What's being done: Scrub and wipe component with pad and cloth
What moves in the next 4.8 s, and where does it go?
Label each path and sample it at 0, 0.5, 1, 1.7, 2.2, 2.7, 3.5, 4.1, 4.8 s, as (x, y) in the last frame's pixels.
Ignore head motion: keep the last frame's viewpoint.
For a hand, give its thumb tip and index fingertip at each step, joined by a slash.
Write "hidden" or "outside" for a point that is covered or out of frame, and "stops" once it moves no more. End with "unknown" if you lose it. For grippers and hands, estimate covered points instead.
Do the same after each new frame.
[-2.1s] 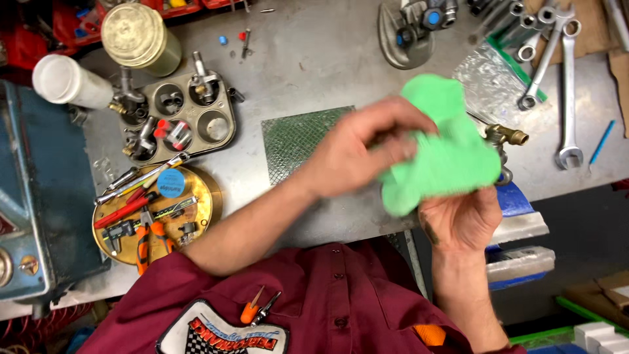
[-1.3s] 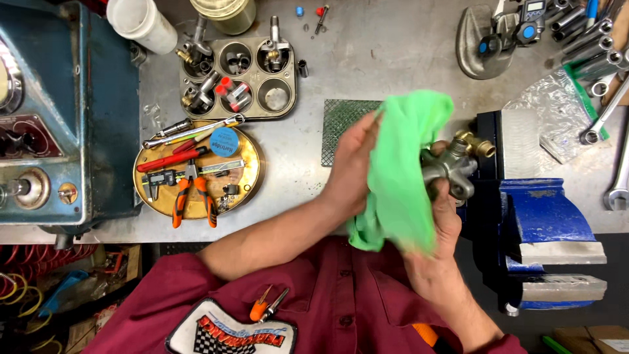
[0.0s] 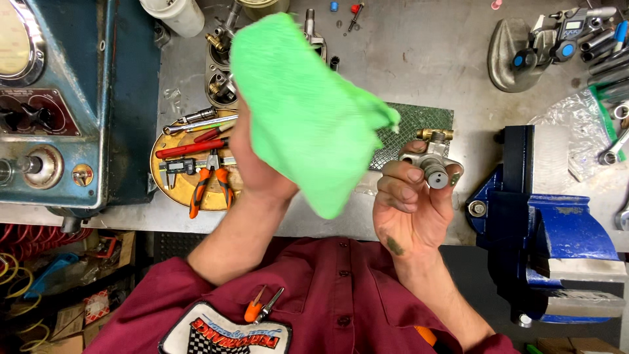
green cloth: (305, 113) (416, 172) (333, 136) (371, 144) (312, 137) (306, 161) stops
steel injector body with brass fitting: (432, 162) (426, 130) (406, 150) (383, 148) (367, 147) (336, 118) (254, 35) (265, 28) (264, 37)
left hand: (321, 131)/(334, 113) (438, 187)/(435, 177) (310, 99)/(326, 93) (350, 132)/(347, 150) (289, 119)/(299, 95) (281, 135)/(287, 104) (248, 21)/(241, 4) (266, 21)/(254, 17) (275, 25)/(271, 7)
right hand: (459, 171)/(436, 173) (416, 168)/(398, 143) (414, 157)/(381, 141) (391, 150)/(365, 152) (379, 137)/(342, 144) (343, 105)/(315, 126) (292, 139)/(300, 142) (292, 48)/(315, 12) (292, 50)/(293, 21)

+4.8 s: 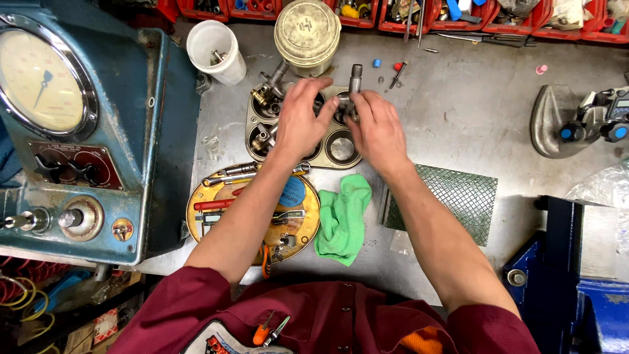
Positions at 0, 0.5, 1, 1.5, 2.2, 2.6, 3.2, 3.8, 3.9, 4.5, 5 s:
steel injector body with brass fitting: (353, 98) (416, 183) (477, 233) (513, 234) (467, 214) (464, 207) (474, 213) (469, 216) (468, 215) (458, 209) (466, 210)
left hand: (335, 98)/(332, 80) (415, 193)/(422, 173) (497, 254)/(513, 240) (519, 273)/(532, 241) (452, 216)/(462, 200) (455, 217)/(463, 203) (485, 236)/(510, 219) (480, 236)/(489, 211) (467, 231)/(479, 210) (455, 217)/(460, 208) (432, 207)/(441, 201)
right hand: (347, 118)/(353, 94) (411, 205)/(443, 185) (490, 231)/(477, 226) (532, 235)/(524, 210) (472, 230)/(498, 213) (467, 231)/(489, 211) (457, 223)/(464, 214) (459, 224)/(493, 197) (455, 224)/(486, 197) (456, 220)/(468, 203) (464, 219)/(476, 206)

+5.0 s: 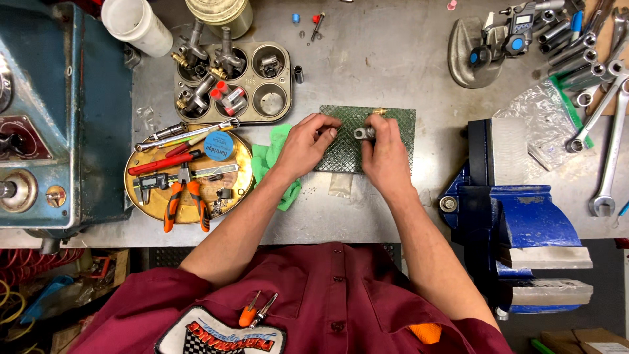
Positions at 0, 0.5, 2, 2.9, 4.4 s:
steel injector body with brass fitting: (369, 132) (364, 110) (363, 124) (370, 142) (380, 123)
left hand: (333, 131)/(340, 123) (329, 126)/(336, 119) (337, 124)/(343, 102) (340, 140)/(346, 117) (373, 134)/(374, 120)
right hand: (367, 141)/(369, 121) (364, 121)/(363, 99) (363, 132)/(362, 113) (368, 152)/(368, 134) (381, 132)/(382, 111)

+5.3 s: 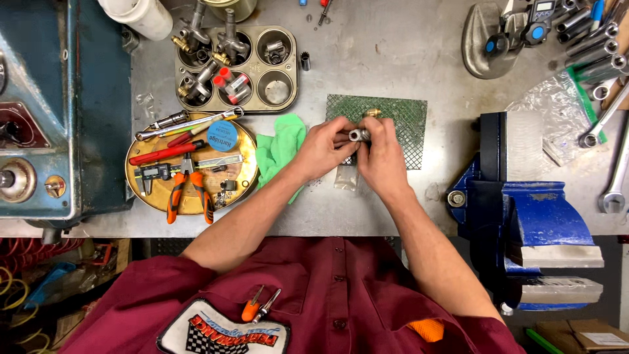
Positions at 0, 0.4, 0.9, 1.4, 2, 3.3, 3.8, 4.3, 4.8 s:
steel injector body with brass fitting: (362, 134) (386, 111) (359, 112) (376, 124) (395, 140) (378, 145) (374, 140) (391, 109) (372, 107)
left hand: (358, 145)/(357, 129) (381, 123)/(379, 108) (353, 124)/(351, 110) (371, 135)/(369, 120) (387, 150)/(388, 135) (363, 152)/(364, 137) (361, 149)/(361, 136) (378, 117)/(376, 105) (361, 117)/(357, 105)
right hand: (364, 142)/(362, 123) (386, 120)/(387, 98) (359, 122)/(356, 99) (378, 134)/(377, 113) (392, 153)/(398, 129) (371, 163)/(382, 141) (365, 155)/(374, 144) (380, 126)/(389, 117) (364, 126)/(373, 118)

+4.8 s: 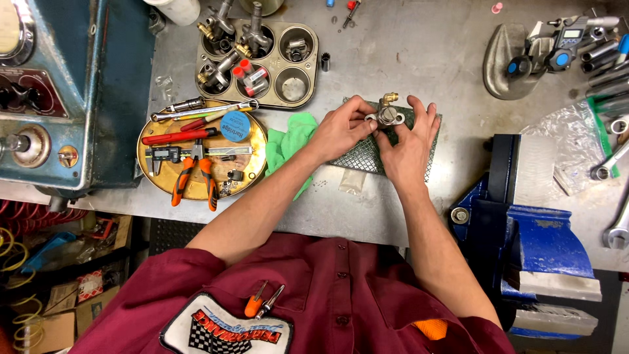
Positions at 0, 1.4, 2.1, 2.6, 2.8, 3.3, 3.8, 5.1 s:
steel injector body with brass fitting: (387, 115) (409, 110) (421, 145) (375, 140) (397, 131) (390, 104) (412, 134) (383, 104)
left hand: (375, 123)/(373, 111) (397, 118)/(397, 106) (408, 152)/(408, 137) (363, 148)/(363, 133) (385, 138)/(385, 124) (380, 112)/(378, 100) (400, 141)/(399, 127) (372, 112)/(371, 99)
right hand: (377, 133)/(387, 126) (395, 129)/(405, 112) (404, 161)/(417, 155) (366, 154)/(375, 141) (385, 147)/(395, 134) (379, 125)/(387, 111) (398, 150)/(410, 137) (374, 126)/(381, 114)

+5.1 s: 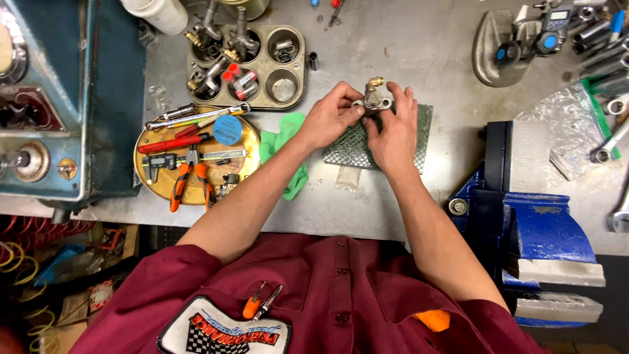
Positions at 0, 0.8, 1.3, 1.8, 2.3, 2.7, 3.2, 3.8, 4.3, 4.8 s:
steel injector body with brass fitting: (372, 99) (386, 147) (398, 114) (371, 101) (417, 147) (363, 135) (414, 108) (410, 136) (368, 135) (374, 132)
left hand: (361, 108)/(360, 95) (374, 154)/(375, 140) (383, 122)/(384, 109) (359, 110)/(358, 97) (404, 155)/(403, 141) (350, 143)/(349, 129) (403, 117)/(405, 104) (397, 145)/(397, 130) (356, 142)/(357, 130) (359, 142)/(359, 129)
right hand: (365, 122)/(371, 109) (376, 161)/(385, 146) (386, 132)/(395, 115) (363, 122)/(370, 112) (403, 163)/(412, 146) (358, 151)/(362, 135) (401, 129)/(408, 112) (397, 152)/(404, 136) (361, 150)/(367, 136) (357, 151)/(370, 136)

